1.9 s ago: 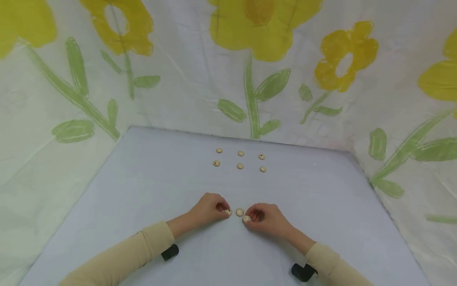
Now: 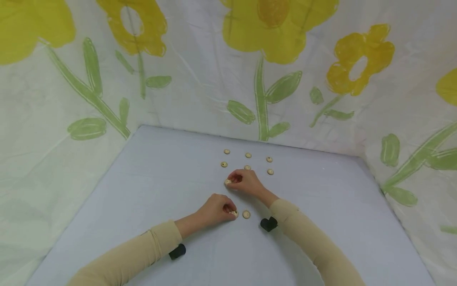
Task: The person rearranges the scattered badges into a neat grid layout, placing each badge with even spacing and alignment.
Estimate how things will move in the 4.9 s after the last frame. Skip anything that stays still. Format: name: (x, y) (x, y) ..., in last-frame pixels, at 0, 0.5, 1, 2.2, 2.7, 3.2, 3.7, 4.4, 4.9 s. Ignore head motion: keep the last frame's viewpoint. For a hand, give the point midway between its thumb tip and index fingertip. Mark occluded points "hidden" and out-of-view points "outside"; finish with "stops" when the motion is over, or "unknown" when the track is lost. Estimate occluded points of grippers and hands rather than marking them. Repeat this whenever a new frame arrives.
right hand: (225, 183) (221, 182) (219, 181) (228, 185) (237, 192) (243, 200) (244, 211) (244, 215) (244, 215)

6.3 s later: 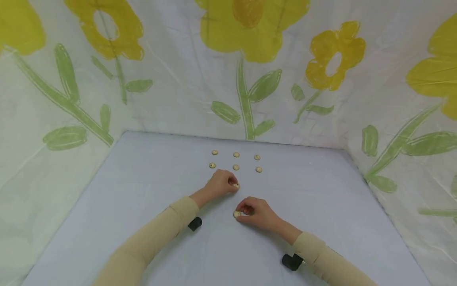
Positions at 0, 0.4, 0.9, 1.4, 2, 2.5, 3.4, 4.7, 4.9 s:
left hand: (234, 186) (233, 184) (234, 183) (234, 183) (232, 184) (228, 193) (214, 218) (211, 221) (211, 221)

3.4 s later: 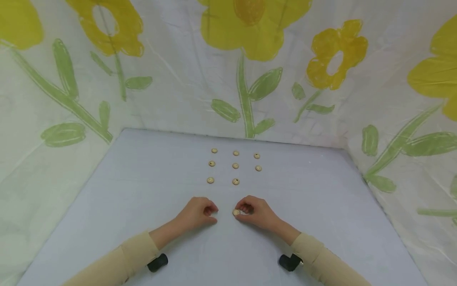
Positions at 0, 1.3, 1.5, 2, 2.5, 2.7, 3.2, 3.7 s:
small round tan badge: (236, 212) (237, 212) (237, 211) (240, 207) (247, 197) (250, 193) (257, 187) hidden
right hand: (233, 213) (234, 213) (234, 213) (238, 208) (245, 198) (248, 194) (254, 188) unknown

